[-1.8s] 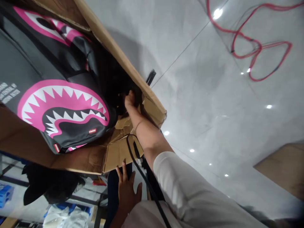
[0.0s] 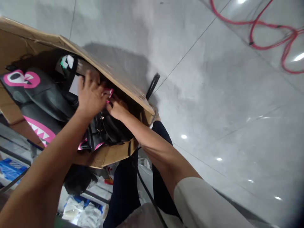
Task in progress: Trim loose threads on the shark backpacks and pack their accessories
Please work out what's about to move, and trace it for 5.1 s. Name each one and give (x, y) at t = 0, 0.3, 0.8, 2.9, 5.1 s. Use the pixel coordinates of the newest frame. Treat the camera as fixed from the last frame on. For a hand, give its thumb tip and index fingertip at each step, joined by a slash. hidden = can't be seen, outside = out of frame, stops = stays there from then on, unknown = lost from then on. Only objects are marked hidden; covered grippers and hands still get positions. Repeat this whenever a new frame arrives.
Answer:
large black backpack with pink shark mouth: (45, 108) (22, 118) (19, 118) (90, 149) hidden
small white bag with black trim: (76, 75) (54, 74) (57, 74) hidden hidden
left hand: (105, 98)/(100, 86) (55, 80)/(34, 70) (53, 84)/(38, 69) (187, 189)/(178, 185) (189, 189)/(190, 186)

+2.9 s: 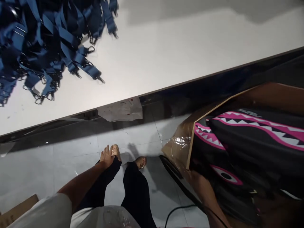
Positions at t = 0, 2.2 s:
left hand: (114, 154)/(113, 145) (97, 142)/(96, 142)
right hand: (185, 167)/(185, 171) (126, 107)/(126, 102)

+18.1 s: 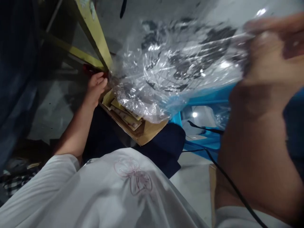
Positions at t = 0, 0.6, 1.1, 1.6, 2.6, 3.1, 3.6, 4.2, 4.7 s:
clear plastic bag with black print and barcode: hidden (145, 84) (171, 84) (187, 72) (139, 86) (207, 22) (191, 98) (177, 88) (173, 95)
left hand: (107, 78)/(102, 75) (126, 86)/(130, 91) (128, 82)/(124, 69) (129, 89)/(118, 65) unknown

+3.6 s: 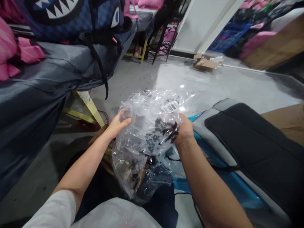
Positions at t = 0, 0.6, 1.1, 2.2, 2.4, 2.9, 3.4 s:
clear plastic bag with black print and barcode: (147, 139) (138, 134) (137, 138) (134, 141) stops
left hand: (129, 115)/(126, 109) (102, 114)/(104, 117) (101, 117)/(102, 117) (99, 120)/(101, 120) stops

